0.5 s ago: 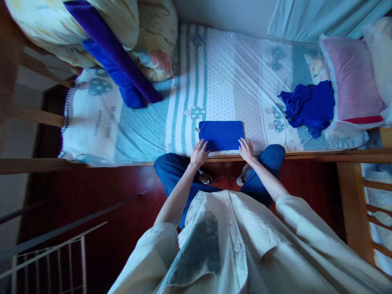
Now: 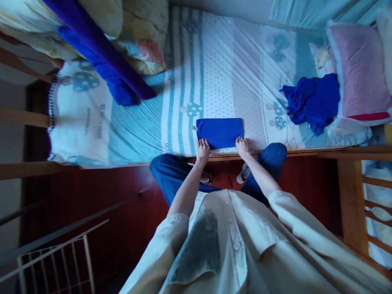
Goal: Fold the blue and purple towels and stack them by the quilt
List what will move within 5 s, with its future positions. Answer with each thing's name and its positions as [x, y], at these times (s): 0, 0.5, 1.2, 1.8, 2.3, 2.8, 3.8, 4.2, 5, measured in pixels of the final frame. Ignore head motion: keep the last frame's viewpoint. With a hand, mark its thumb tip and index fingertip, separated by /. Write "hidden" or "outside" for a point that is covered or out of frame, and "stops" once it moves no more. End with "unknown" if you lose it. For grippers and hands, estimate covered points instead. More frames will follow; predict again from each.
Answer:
blue towel with tag: [220, 133] [222, 140] [221, 137] [220, 137] [221, 138] [221, 137] [222, 147] [222, 142] [222, 141]
left hand: [206, 146]/[206, 138] [204, 153]/[207, 146] [199, 144]/[197, 143] [199, 142]/[197, 143] [199, 144]/[197, 142] [207, 149]/[207, 138] [204, 155]/[208, 148] [200, 144]/[199, 140] [200, 141]/[198, 140]
right hand: [238, 144]/[235, 136] [241, 150]/[238, 145] [241, 141]/[244, 144] [240, 140]/[243, 143] [241, 140]/[243, 141] [239, 146]/[237, 137] [242, 152]/[237, 146] [241, 142]/[242, 141] [239, 140]/[243, 142]

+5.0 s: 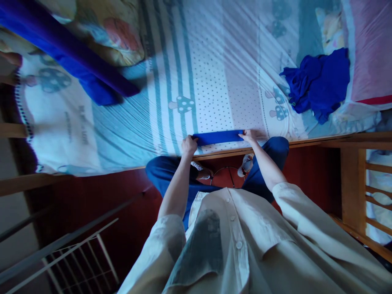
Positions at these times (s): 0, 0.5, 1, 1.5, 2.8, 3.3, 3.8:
blue towel with tag: [219, 137] [218, 138] [218, 138] [206, 153] outside [38, 53] [38, 51]
left hand: [196, 139]/[194, 137] [199, 142]/[194, 139] [200, 142]/[197, 137] [209, 135]/[210, 128] [119, 94]/[100, 86] [125, 87]/[107, 80] [128, 88]/[110, 80]

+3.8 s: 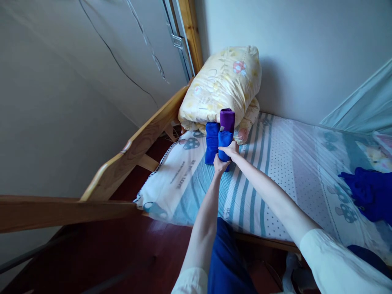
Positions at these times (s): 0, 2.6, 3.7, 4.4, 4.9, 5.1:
blue towel with tag: [225, 145] [233, 157] stops
long blue towel: [361, 189] [315, 247] outside outside outside outside
left hand: [229, 160]/[221, 154] [278, 245]/[278, 234] outside unknown
right hand: [218, 147]/[225, 140] outside/[338, 283] outside outside outside outside

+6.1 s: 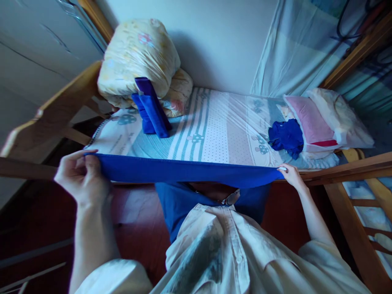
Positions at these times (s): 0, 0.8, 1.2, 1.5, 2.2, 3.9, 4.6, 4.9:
long blue towel: [187, 171] [204, 169] [220, 164] [221, 132] [219, 143] [220, 149] [215, 143] [215, 143]
left hand: [95, 150]/[91, 159] [106, 166]/[99, 166] [153, 141]/[153, 140] [154, 112]/[154, 113] [169, 155]/[170, 155] [193, 160]/[196, 158] [207, 160]/[206, 153] [207, 160]/[206, 152]
right hand: [277, 167]/[276, 169] [295, 166]/[294, 167] [282, 150]/[281, 151] [282, 130]/[279, 130] [260, 154]/[257, 153] [249, 158]/[250, 156] [208, 157]/[204, 151] [222, 155]/[218, 149]

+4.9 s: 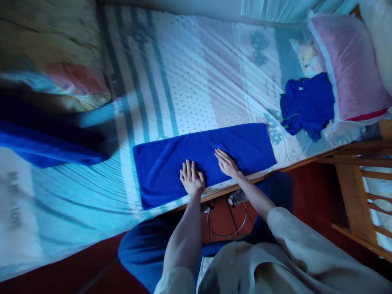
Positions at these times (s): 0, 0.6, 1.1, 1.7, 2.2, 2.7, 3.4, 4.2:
left hand: [198, 172]/[193, 160] [199, 171]/[194, 160] [199, 170]/[195, 159] [197, 170]/[195, 160] [205, 163]/[208, 151] [145, 180]/[150, 167] [211, 149]/[213, 138] [196, 162]/[189, 153]
right hand: [219, 160]/[211, 152] [263, 147]/[263, 138] [238, 148]/[243, 139] [205, 163]/[202, 152] [206, 163]/[204, 152] [204, 164]/[203, 152] stops

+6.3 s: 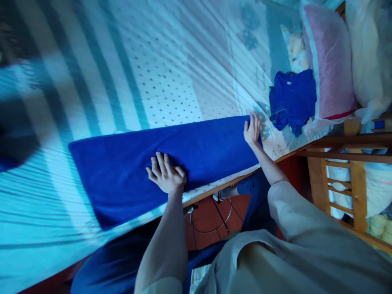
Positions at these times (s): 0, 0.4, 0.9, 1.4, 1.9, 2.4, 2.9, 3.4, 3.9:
long blue towel: [181, 161] [181, 161] [181, 161] [181, 161] [181, 161] [181, 161] [211, 165] [214, 169] [239, 205]
left hand: [178, 165]/[165, 152] [177, 165]/[165, 152] [177, 165]/[166, 152] [176, 165]/[166, 151] [206, 193]/[205, 179] [199, 169]/[201, 160] [198, 132]/[199, 125] [195, 124]/[199, 122] [200, 129]/[204, 127]
right hand: [245, 122]/[248, 113] [248, 122]/[251, 112] [252, 144]/[255, 136] [228, 158]/[230, 146] [226, 159]/[228, 149] [207, 182]/[209, 184] [207, 179]/[210, 180] [213, 181]/[213, 181] [242, 187]/[242, 185]

